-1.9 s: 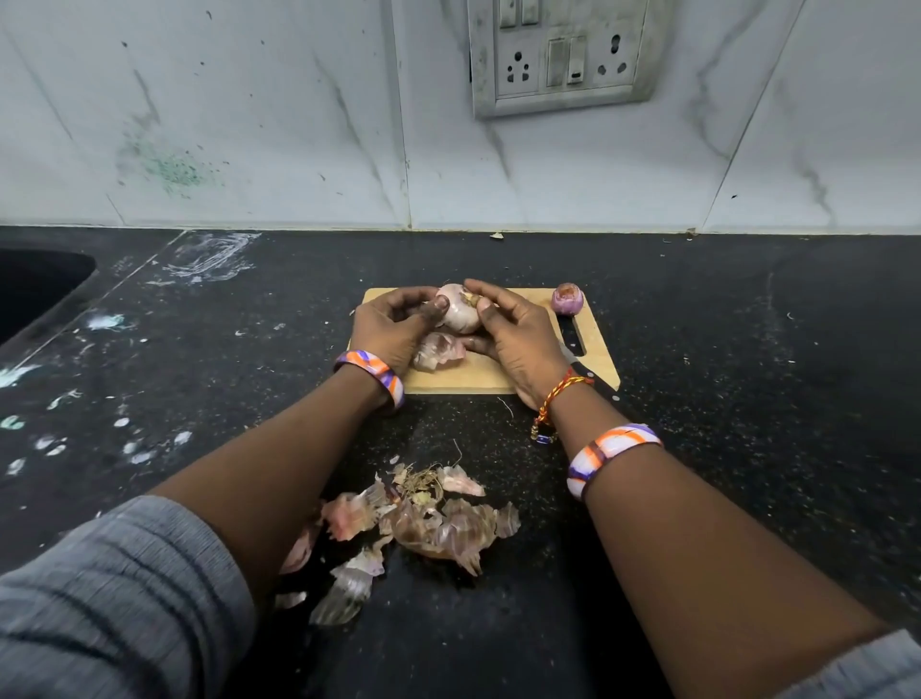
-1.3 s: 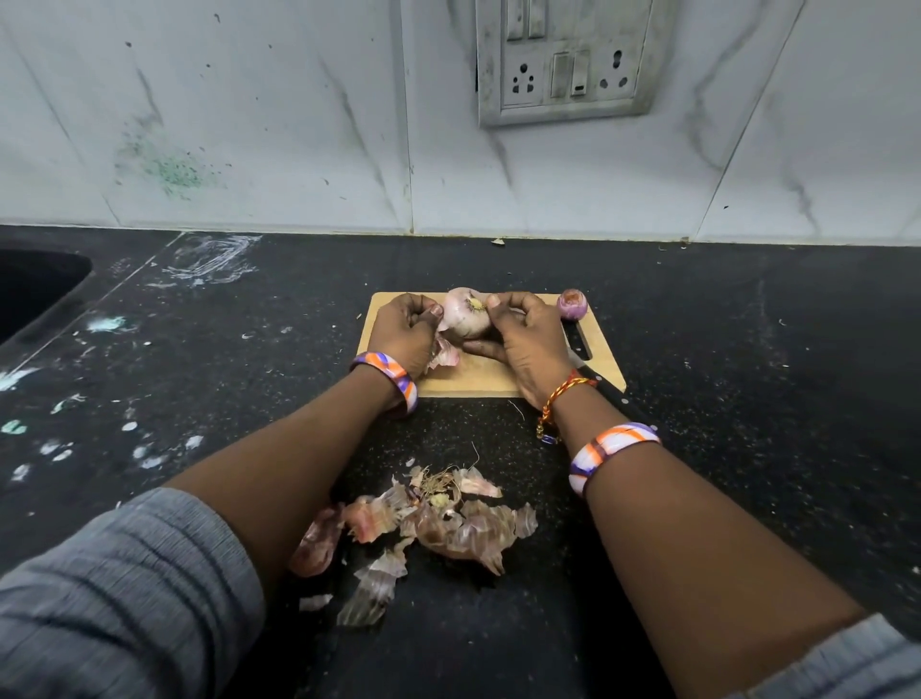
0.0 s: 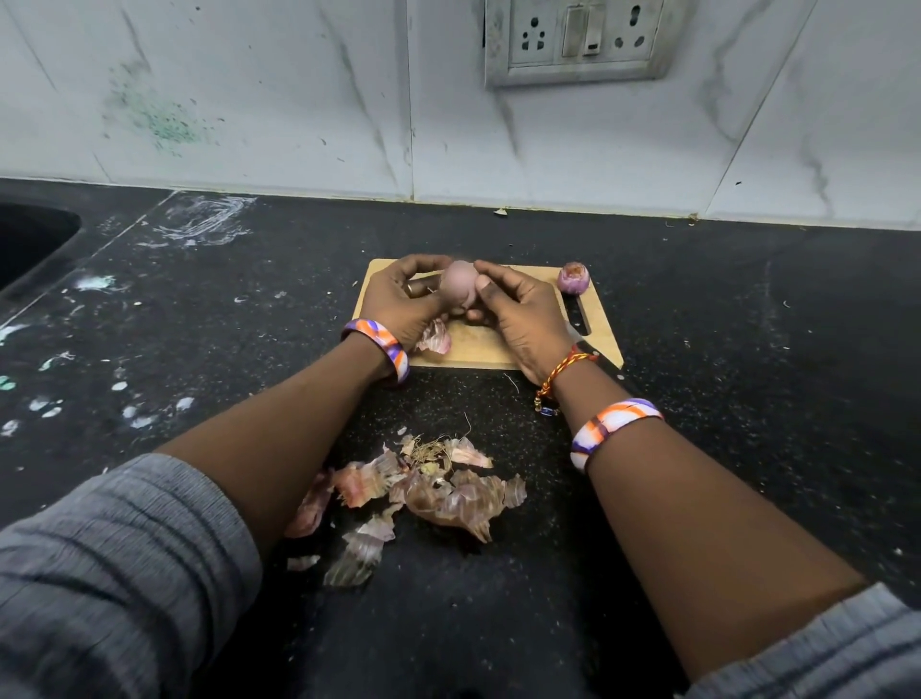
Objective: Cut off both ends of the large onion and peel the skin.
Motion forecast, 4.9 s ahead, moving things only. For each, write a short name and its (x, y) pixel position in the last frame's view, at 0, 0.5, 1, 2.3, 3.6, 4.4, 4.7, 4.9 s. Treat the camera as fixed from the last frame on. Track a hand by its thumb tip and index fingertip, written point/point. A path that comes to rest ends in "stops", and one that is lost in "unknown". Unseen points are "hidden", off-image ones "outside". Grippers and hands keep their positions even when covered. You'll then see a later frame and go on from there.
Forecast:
large pale pink onion: (459, 284) (467, 285) (474, 285) (509, 266) (477, 282) (485, 286) (481, 290) (477, 292)
left hand: (462, 297)/(454, 270) (444, 273)/(439, 285) (450, 266)/(456, 274) (418, 276)/(420, 262) (440, 286)/(444, 290) (457, 297)/(458, 301) (456, 293)/(452, 304) (449, 294)/(438, 306)
right hand: (477, 287)/(476, 270) (444, 304)/(462, 267) (475, 318)/(474, 266) (502, 272)/(503, 258) (464, 307)/(476, 261) (467, 312)/(494, 271) (464, 317)/(485, 271) (464, 317)/(480, 272)

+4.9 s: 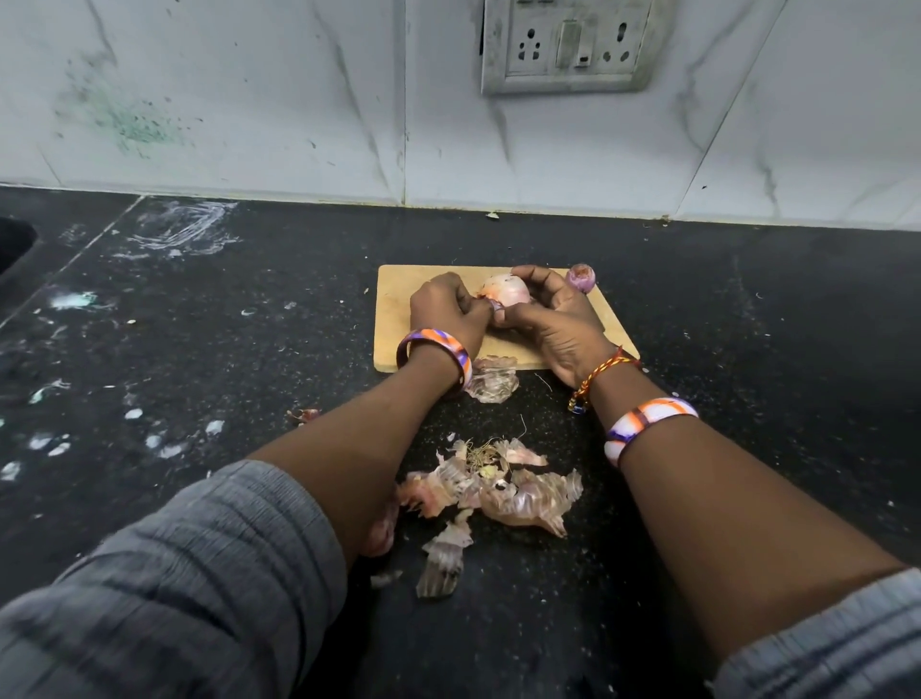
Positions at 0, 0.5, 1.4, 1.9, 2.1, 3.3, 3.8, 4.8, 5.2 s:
left hand: (473, 298)/(468, 311) (495, 292)/(489, 278) (457, 279)/(465, 290) (458, 288)/(464, 273) (481, 290)/(481, 260) (481, 287)/(476, 288) (477, 284)/(473, 275) (481, 285)/(476, 277) (463, 289)/(463, 304)
right hand: (491, 321)/(506, 276) (500, 303)/(499, 274) (494, 311)/(511, 276) (505, 284)/(515, 266) (503, 278)/(497, 266) (498, 280)/(495, 266) (491, 291)/(489, 260) (500, 285)/(498, 257) (488, 298)/(490, 259)

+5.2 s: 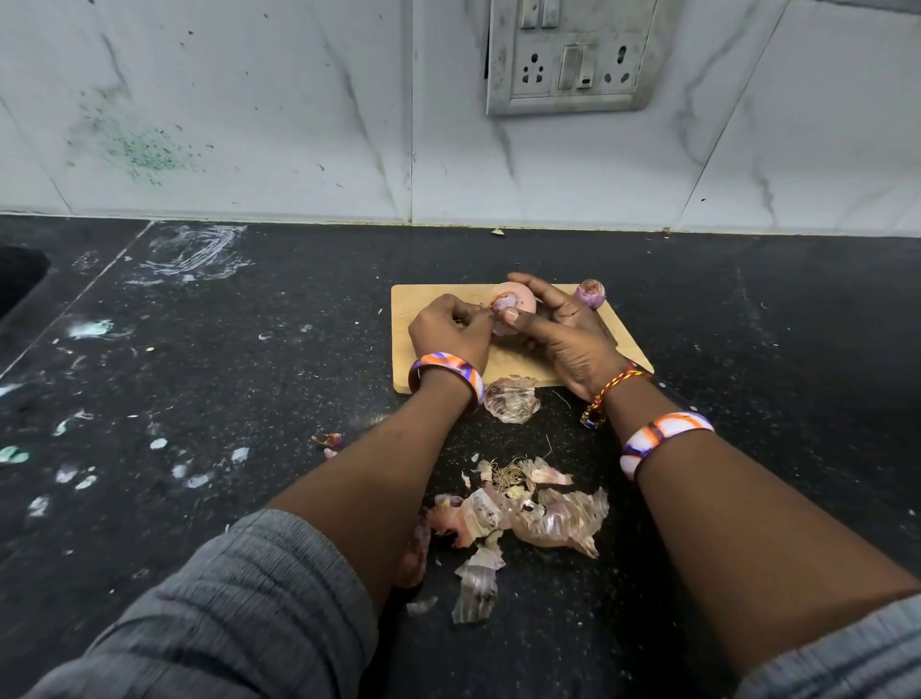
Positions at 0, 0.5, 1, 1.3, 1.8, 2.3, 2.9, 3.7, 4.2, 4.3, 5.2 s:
large pale pink onion: (512, 303) (511, 303) (522, 300) (523, 297) (515, 306) (516, 302) (513, 311) (515, 314) (511, 323) (506, 318) (520, 298)
bunch of whitish onion peels: hidden (498, 326) (488, 327) hidden hidden hidden hidden (483, 313) (479, 310) (471, 305) (475, 328)
left hand: (478, 308)/(480, 323) (479, 327)/(468, 329) (460, 309)/(486, 293) (502, 304)/(492, 296) (495, 313)/(492, 317) (489, 296)/(488, 306) (489, 310)/(487, 308) (464, 307)/(475, 336) (459, 294)/(465, 296) (453, 294)/(460, 292) (460, 300)/(469, 287)
right hand: (505, 317)/(504, 278) (514, 301)/(506, 287) (516, 310)/(519, 278) (515, 316)/(514, 274) (507, 339)/(501, 282) (502, 327)/(501, 283) (500, 348)/(501, 290) (495, 335)/(518, 294) (512, 318)/(500, 293) (494, 325)/(490, 300) (534, 283)/(523, 287)

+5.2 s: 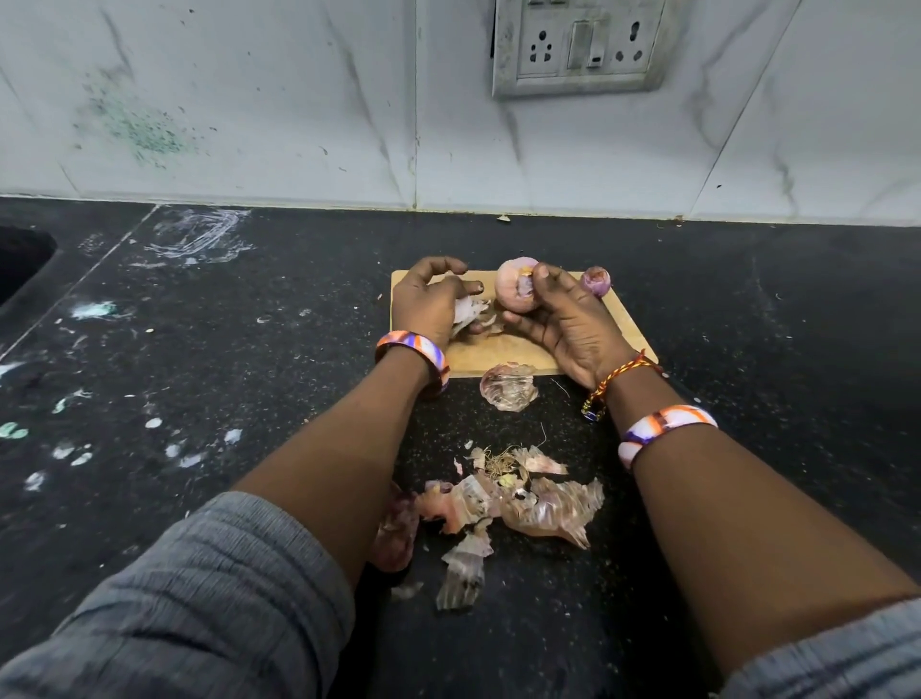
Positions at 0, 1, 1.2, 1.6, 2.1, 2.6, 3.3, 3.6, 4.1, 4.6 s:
bunch of whitish onion peels: (473, 314) (486, 328) (483, 327) (486, 331) (477, 301) (474, 305) (481, 319) (484, 325) (477, 305) (478, 310)
left hand: (459, 285)/(467, 272) (480, 302)/(485, 291) (487, 284)/(496, 295) (483, 292)/(484, 285) (462, 284)/(468, 292) (503, 287)/(493, 283) (487, 288)/(490, 292) (480, 304)/(487, 298) (503, 287)/(499, 284) (506, 294)/(503, 291)
right hand: (534, 268)/(524, 272) (516, 288)/(517, 278) (523, 289)/(519, 275) (505, 304)/(507, 280) (542, 264)/(525, 271) (519, 290)/(509, 264) (508, 302)/(509, 271) (527, 279)/(521, 267) (517, 279)/(503, 267) (513, 292)/(512, 270)

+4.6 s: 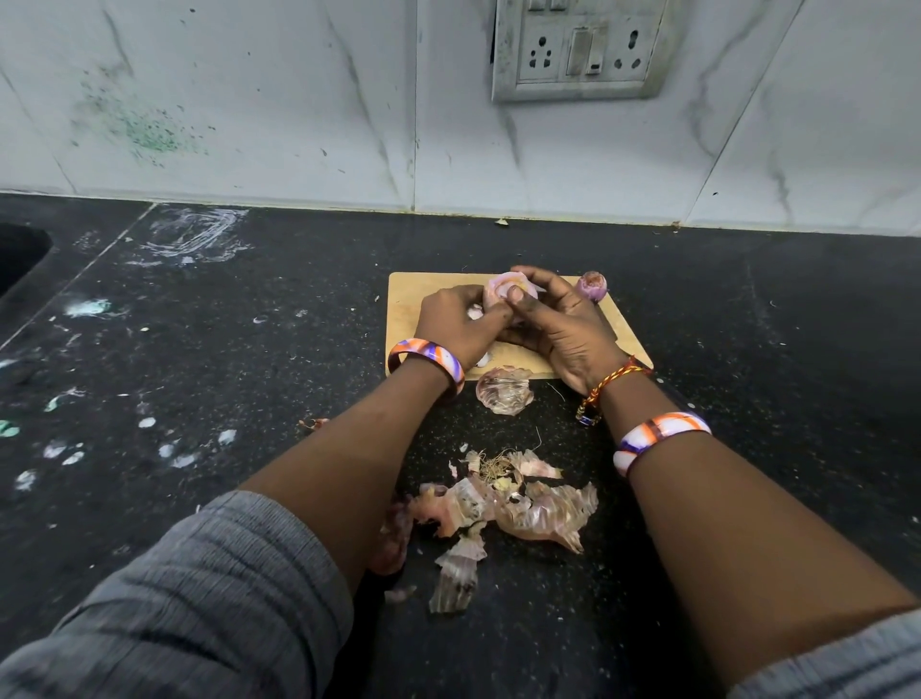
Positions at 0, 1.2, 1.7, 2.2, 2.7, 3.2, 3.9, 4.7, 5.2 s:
left hand: (503, 298)/(501, 295) (461, 292)/(474, 303) (479, 288)/(481, 285) (495, 305)/(508, 294) (497, 297)/(493, 290) (481, 294)/(492, 299) (505, 308)/(496, 305) (483, 295)/(484, 303) (500, 297)/(491, 297)
right hand: (510, 295)/(509, 274) (521, 294)/(515, 273) (514, 281)/(505, 286) (536, 260)/(516, 284) (508, 280)/(501, 285) (519, 282)/(513, 289) (506, 329)/(517, 276) (497, 325)/(501, 270) (504, 316)/(498, 272)

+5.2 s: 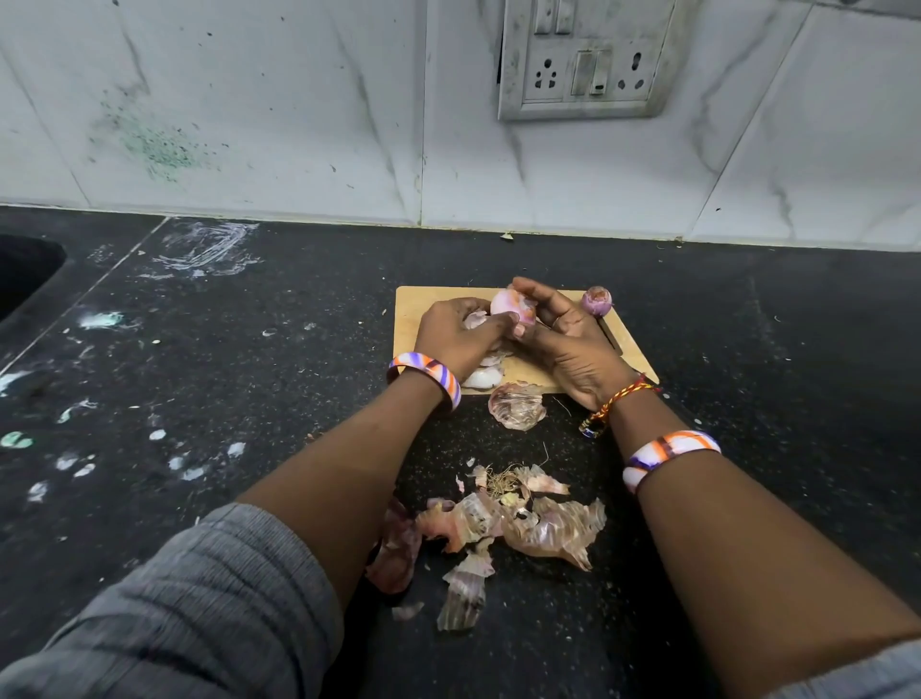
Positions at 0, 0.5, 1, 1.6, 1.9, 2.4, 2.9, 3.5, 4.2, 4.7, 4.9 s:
large pale pink onion: (512, 311) (521, 311) (515, 313) (516, 313) (507, 319) (504, 318) (500, 306) (516, 310) (543, 290) (510, 311) (508, 313)
bunch of whitish onion peels: (478, 321) (473, 318) (465, 315) (476, 318) (464, 314) (458, 313) (466, 322) (470, 320) (465, 324) (480, 373) (457, 391)
left hand: (506, 312)/(497, 311) (507, 317)/(505, 316) (486, 321)/(491, 318) (516, 307)/(507, 284) (508, 315)/(496, 303) (497, 294)/(491, 312) (479, 306)/(481, 313) (506, 288)/(499, 305) (467, 300)/(476, 306) (485, 351)/(485, 346) (501, 353)/(488, 373)
right hand: (511, 331)/(504, 287) (501, 343)/(507, 291) (496, 343)/(498, 298) (522, 269)/(498, 333) (508, 277)/(501, 331) (504, 283)/(489, 316) (495, 312)/(484, 283) (507, 344)/(503, 289) (530, 299)/(539, 270) (512, 336)/(508, 301) (522, 363)/(492, 354)

